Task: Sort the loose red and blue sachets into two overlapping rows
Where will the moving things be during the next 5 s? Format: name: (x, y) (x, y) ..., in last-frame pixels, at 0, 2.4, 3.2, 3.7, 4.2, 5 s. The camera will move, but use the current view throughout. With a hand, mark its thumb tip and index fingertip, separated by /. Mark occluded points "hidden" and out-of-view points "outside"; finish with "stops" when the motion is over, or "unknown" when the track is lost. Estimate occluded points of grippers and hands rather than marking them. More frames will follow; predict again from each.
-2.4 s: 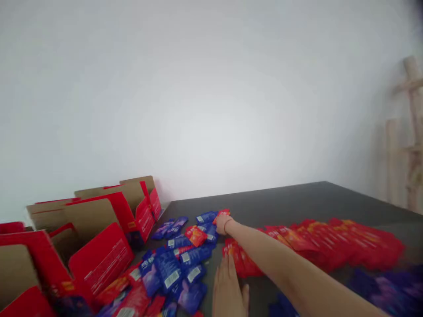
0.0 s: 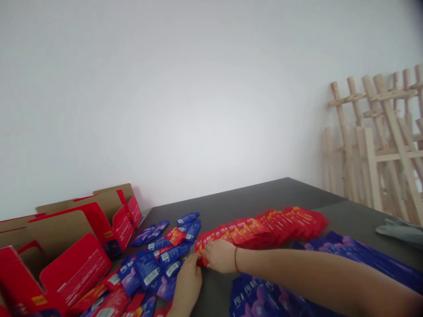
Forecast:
red sachet: (202, 253) (215, 240) (205, 243) (204, 242) hidden hidden
red sachet: (175, 236) (175, 236) (175, 236) (175, 236) (174, 237) (195, 240)
left hand: (193, 270)/(203, 256) (202, 253)/(200, 247) (215, 272)/(216, 249) (214, 274)/(214, 251) (216, 282)/(216, 255) (193, 250)/(197, 253)
right hand: (206, 264)/(206, 255) (207, 217)/(211, 219) (210, 234)/(210, 232) (208, 228)/(208, 227) (179, 250)/(178, 238) (207, 238)/(198, 243)

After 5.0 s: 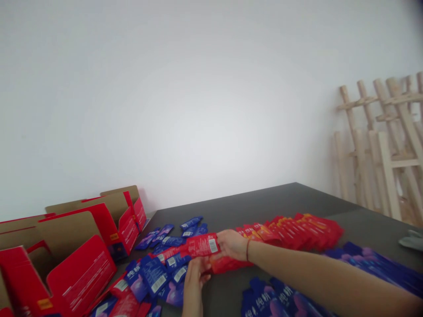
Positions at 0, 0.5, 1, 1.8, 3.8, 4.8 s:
red sachet: (202, 246) (217, 273) (224, 274) (233, 241) (272, 243) (235, 286)
left hand: (200, 256)/(204, 259) (209, 260)/(206, 265) (217, 269)/(212, 285) (206, 261)/(204, 252) (230, 272)/(227, 251) (234, 278)/(237, 274)
right hand: (214, 244)/(205, 249) (221, 265)/(218, 269) (231, 269)/(225, 266) (236, 240)/(233, 244) (243, 211)/(241, 211) (228, 252)/(230, 258)

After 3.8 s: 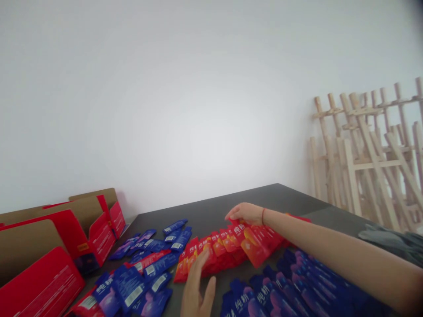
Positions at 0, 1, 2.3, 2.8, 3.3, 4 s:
red sachet: (253, 244) (216, 291) (221, 240) (218, 253) (214, 253) hidden
blue sachet: (160, 266) (160, 266) (160, 266) (160, 266) (160, 266) (149, 279)
left hand: (211, 276)/(209, 254) (214, 282)/(219, 277) (201, 280)/(203, 261) (201, 285)/(205, 261) (203, 289)/(206, 261) (203, 287)/(209, 266)
right hand: (226, 213)/(225, 213) (209, 256)/(211, 262) (211, 222)/(216, 224) (208, 249)/(206, 237) (203, 249)/(201, 236) (158, 279)/(155, 277)

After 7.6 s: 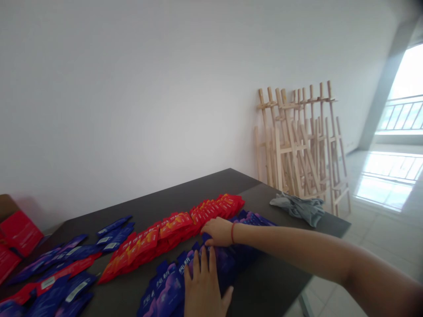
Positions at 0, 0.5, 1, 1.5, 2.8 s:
blue sachet: (220, 254) (214, 259) (215, 263) hidden hidden
left hand: (224, 283)/(211, 249) (210, 300)/(203, 264) (206, 313)/(204, 272) outside/(171, 281) outside/(170, 303)
right hand: (207, 246)/(203, 236) (203, 251)/(198, 240) (198, 250)/(195, 246) (177, 259)/(172, 257) (183, 296)/(179, 271)

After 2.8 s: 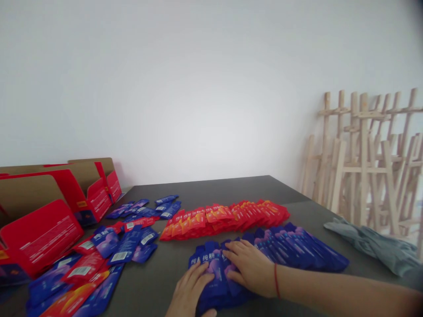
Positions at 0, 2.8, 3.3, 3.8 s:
blue sachet: (126, 247) (236, 264) (250, 262) hidden
left hand: (211, 311)/(212, 278) (158, 240)/(158, 238) (158, 245)/(160, 243) (137, 252)/(139, 241)
right hand: (226, 277)/(221, 254) (240, 239)/(228, 237) (257, 264)/(244, 247) unknown

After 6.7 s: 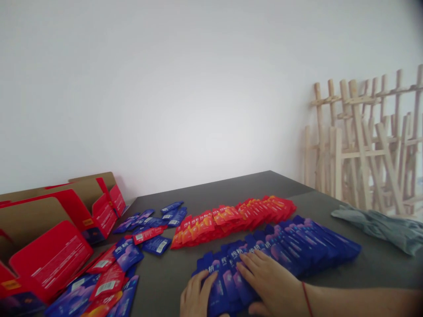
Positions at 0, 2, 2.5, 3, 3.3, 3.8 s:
blue sachet: (157, 246) (173, 261) (169, 265) (168, 264) (171, 271) (197, 259)
left hand: outside/(216, 274) (167, 240)/(167, 239) (163, 238)/(162, 238) (166, 239)/(165, 243) (175, 244)/(173, 249) (174, 242)/(175, 240)

